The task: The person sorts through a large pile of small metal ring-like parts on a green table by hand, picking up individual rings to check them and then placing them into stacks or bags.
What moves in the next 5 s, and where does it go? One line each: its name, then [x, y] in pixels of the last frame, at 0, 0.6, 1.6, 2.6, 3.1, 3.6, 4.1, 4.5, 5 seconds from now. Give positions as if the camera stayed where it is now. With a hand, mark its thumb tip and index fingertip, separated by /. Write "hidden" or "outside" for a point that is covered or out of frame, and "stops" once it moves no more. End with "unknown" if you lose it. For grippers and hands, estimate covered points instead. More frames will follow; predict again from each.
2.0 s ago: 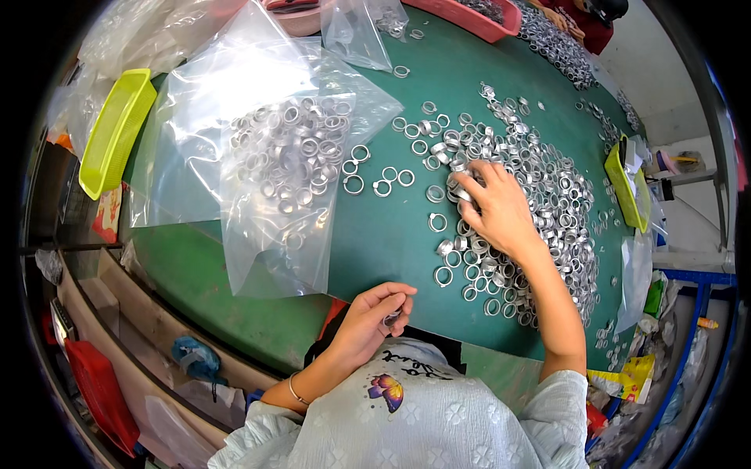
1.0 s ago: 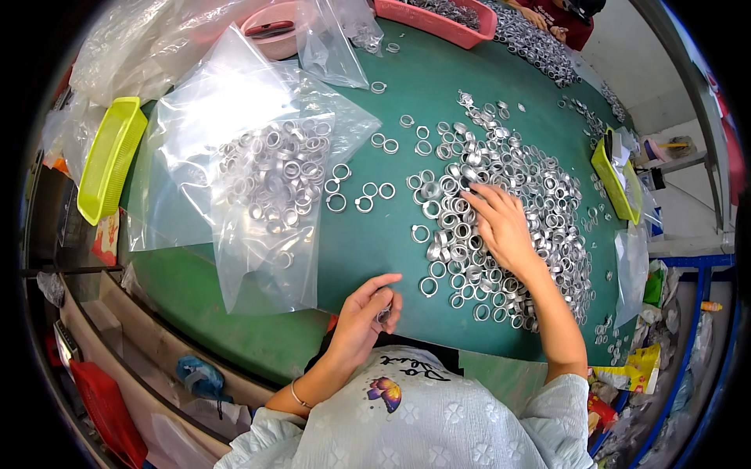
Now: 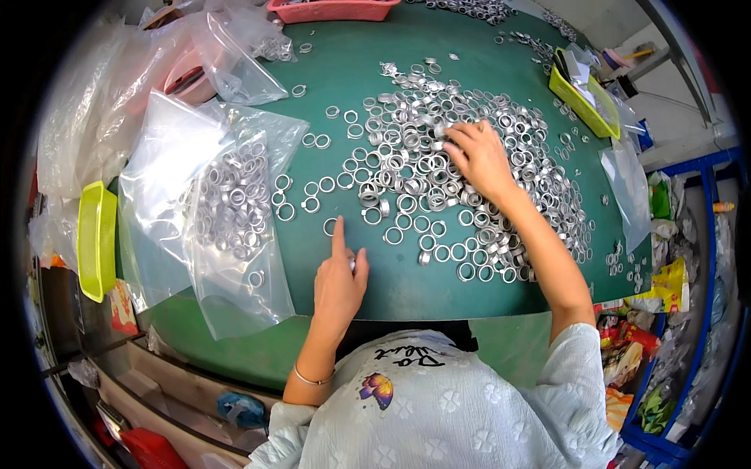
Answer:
handful of metal rings: [352, 265] [368, 289] [423, 282] [440, 278] [463, 289] [477, 294] [504, 297] [520, 299] [516, 305]
large pile of metal rings: [464, 176] [477, 174] [485, 175] [482, 185] [479, 185] [487, 185] [481, 181] [473, 182] [473, 172]
silver metal ring: hidden hidden [484, 226] [447, 253] [467, 274] [482, 286] hidden hidden hidden
left hand: [359, 255]/[342, 222] [377, 273]/[380, 255] [447, 276]/[452, 250] [430, 246]/[466, 254] [453, 250]/[476, 280] [483, 270]/[496, 286] [513, 328]/[516, 334] [532, 306]/[535, 304] [527, 310]/[533, 303]
right hand: [447, 151]/[447, 137] [390, 196]/[411, 165] [491, 234]/[482, 225] [485, 225]/[509, 198] [436, 269]/[433, 237] [534, 223]/[551, 202] [437, 249]/[446, 212] [505, 175]/[518, 152] [473, 265]/[468, 233]

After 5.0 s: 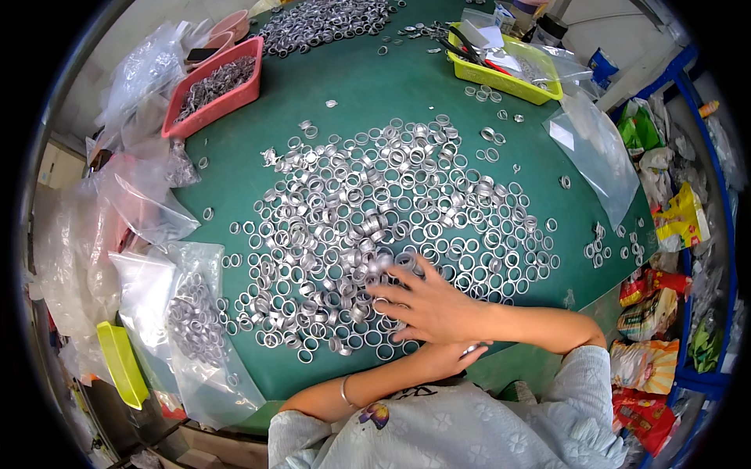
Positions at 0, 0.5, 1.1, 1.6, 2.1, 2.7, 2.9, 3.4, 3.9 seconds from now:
handful of metal rings: [469, 349] [465, 339] [464, 338] [467, 337] [469, 337] [461, 335] [420, 303] [393, 276] [347, 271]
large pile of metal rings: [375, 234] [374, 241] [366, 238] [357, 240] [352, 245] [352, 245] [352, 245] [369, 251] [376, 245]
silver metal ring: hidden hidden hidden hidden [415, 200] [408, 193] [415, 221] [401, 259] [329, 239]
left hand: [484, 352]/[490, 342] [484, 344]/[495, 338] [482, 343]/[496, 339] [484, 341]/[498, 338] [486, 342]/[500, 339] [478, 337]/[494, 331] [420, 283]/[437, 263] [401, 268]/[401, 234] [325, 248]/[325, 228]
right hand: [398, 333]/[382, 305] [410, 219]/[406, 190] [370, 207]/[361, 177] [398, 267]/[389, 255] [412, 207]/[407, 195] [415, 207]/[416, 202] [420, 232]/[419, 228] [432, 139]/[438, 122] [426, 283]/[415, 246]

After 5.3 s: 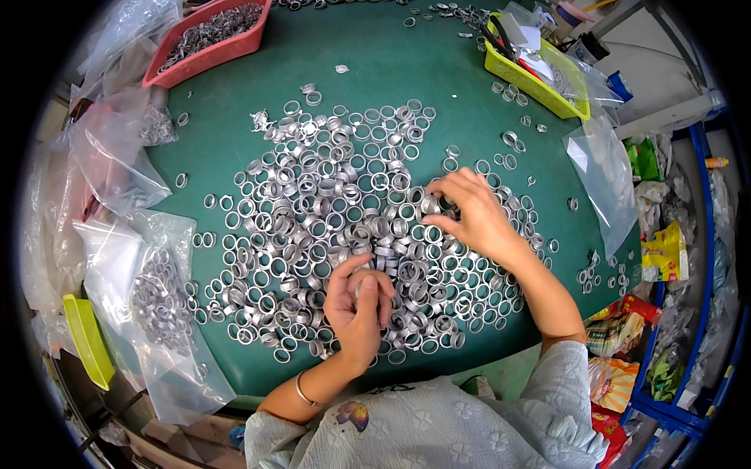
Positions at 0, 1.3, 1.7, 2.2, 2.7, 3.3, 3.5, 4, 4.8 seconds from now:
handful of metal rings: [363, 287] [368, 294] [368, 294] [391, 296] [381, 292] [354, 290] [358, 292] [367, 296] [392, 302]
silver metal ring: hidden hidden [450, 203] [421, 280] [402, 262] hidden hidden hidden hidden
silver metal ring: hidden hidden hidden hidden hidden hidden [494, 175] [470, 203] [420, 278]
left hand: [369, 279]/[367, 254] [378, 281]/[379, 259] [379, 280]/[383, 259] [403, 284]/[419, 270] [394, 279]/[404, 269] [342, 262]/[334, 237] [343, 264]/[320, 239] [363, 271]/[317, 242] [418, 303]/[406, 253]
right hand: [433, 215]/[435, 189] [482, 206]/[483, 184] [449, 218]/[456, 209] [442, 250]/[438, 221] [436, 296]/[419, 257] [470, 227]/[468, 212] [493, 181]/[494, 171] [486, 201]/[472, 202] [436, 280]/[425, 274]

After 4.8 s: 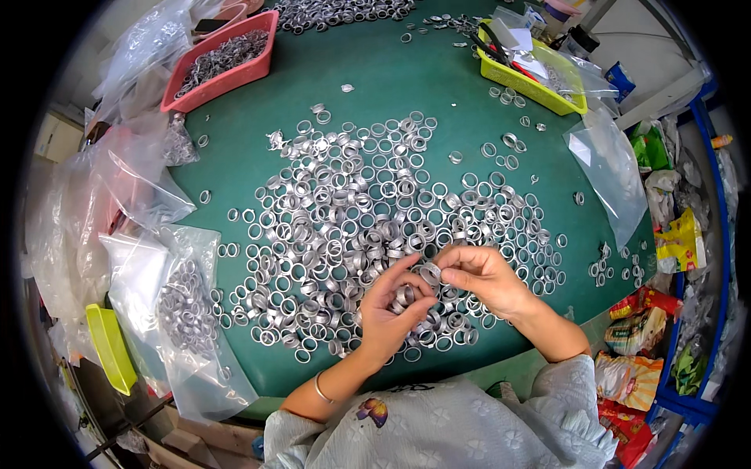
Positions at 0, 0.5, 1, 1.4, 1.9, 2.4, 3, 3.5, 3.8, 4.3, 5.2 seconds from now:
handful of metal rings: [405, 298] [403, 299] [409, 313] [413, 316] [415, 310] [413, 305] [392, 291] [384, 277] [372, 289] [373, 279] [361, 288]
silver metal ring: [429, 274] [406, 275] hidden hidden hidden hidden hidden hidden hidden hidden hidden
silver metal ring: hidden hidden hidden hidden hidden [395, 127] [382, 128] [390, 265] hidden hidden hidden
silver metal ring: hidden hidden hidden hidden hidden hidden hidden hidden hidden [396, 277] [368, 234]
left hand: [429, 298]/[416, 252] [398, 274]/[417, 266] [407, 286]/[429, 291] [428, 299]/[444, 294] [432, 304]/[450, 297] [424, 294]/[440, 277] [384, 269]/[405, 265] [371, 261]/[395, 250] [357, 266]/[375, 258] [349, 257]/[371, 249] [347, 260]/[367, 248]
right hand: [444, 275]/[434, 270] [496, 203]/[495, 189] [522, 157]/[522, 141] [511, 178]/[512, 159] [404, 154]/[401, 127] [439, 161]/[431, 148] [382, 131]/[381, 119] [400, 238]/[382, 215] [406, 276]/[386, 267] [403, 278]/[400, 269] [381, 225]/[378, 219]

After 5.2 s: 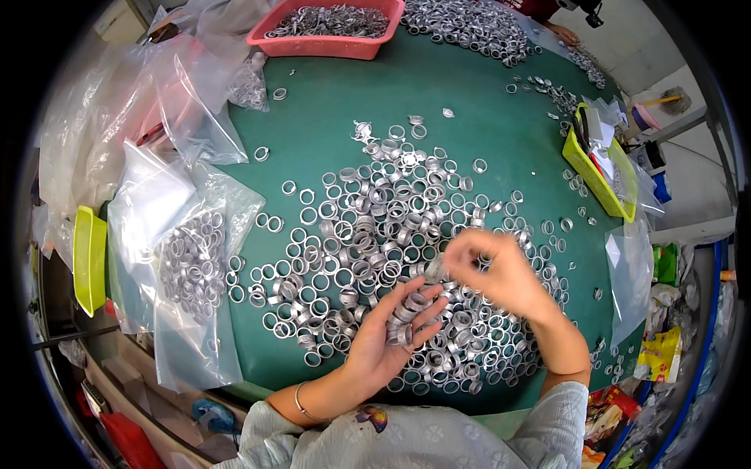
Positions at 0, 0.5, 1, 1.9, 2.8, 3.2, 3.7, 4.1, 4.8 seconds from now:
handful of metal rings: [406, 318] [397, 334] [406, 349] [389, 357] [390, 360] [378, 337] [376, 326] [379, 328] [390, 340]
large pile of metal rings: [411, 270] [403, 269] [397, 274] [391, 274] [376, 277] stops
left hand: [404, 287]/[424, 280] [413, 324]/[421, 316] [426, 363]/[436, 361] [410, 347]/[424, 350] [410, 349]/[425, 353] [381, 310]/[408, 296] [374, 302]/[396, 291] [372, 297]/[402, 301] [393, 317]/[415, 319]
right hand: [451, 267]/[451, 260] [416, 272]/[407, 245] [375, 244]/[361, 208] [392, 220]/[387, 210] [392, 292]/[383, 262] [361, 191]/[365, 184] [401, 176]/[401, 158] [401, 213]/[401, 200] [385, 220]/[377, 211]

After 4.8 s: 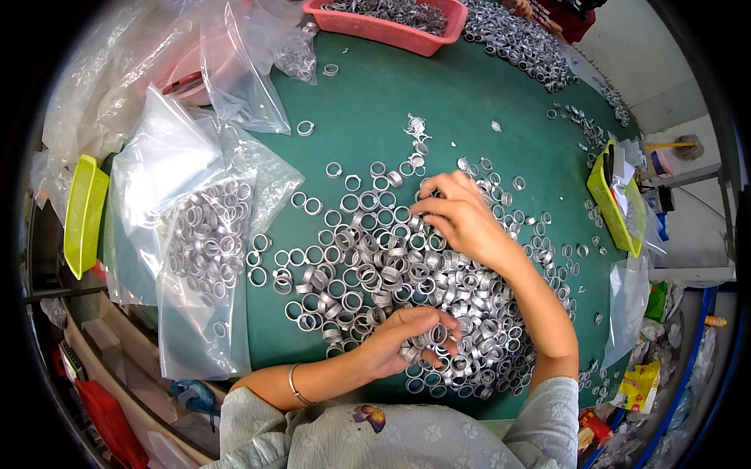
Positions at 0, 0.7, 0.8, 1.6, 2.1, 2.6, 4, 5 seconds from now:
handful of metal rings: [425, 341] [431, 340] [433, 341] [405, 386] [366, 394] [354, 402] [371, 404] [369, 421]
large pile of metal rings: [422, 279] [431, 281] [431, 282] [430, 285] [443, 307] [443, 309] [431, 311] [451, 312]
left hand: [432, 320]/[451, 323] [436, 324]/[454, 311] [438, 329]/[455, 313] [411, 377]/[424, 366] [370, 382]/[371, 378] [356, 379]/[363, 384] [383, 395]/[397, 377] [370, 410]/[387, 400]
right hand: [429, 221]/[423, 211] [452, 218]/[452, 191] [446, 233]/[443, 202] [440, 241]/[443, 208] [455, 345]/[460, 312] [424, 363]/[427, 332] [402, 403]/[405, 398] [458, 354]/[471, 349]

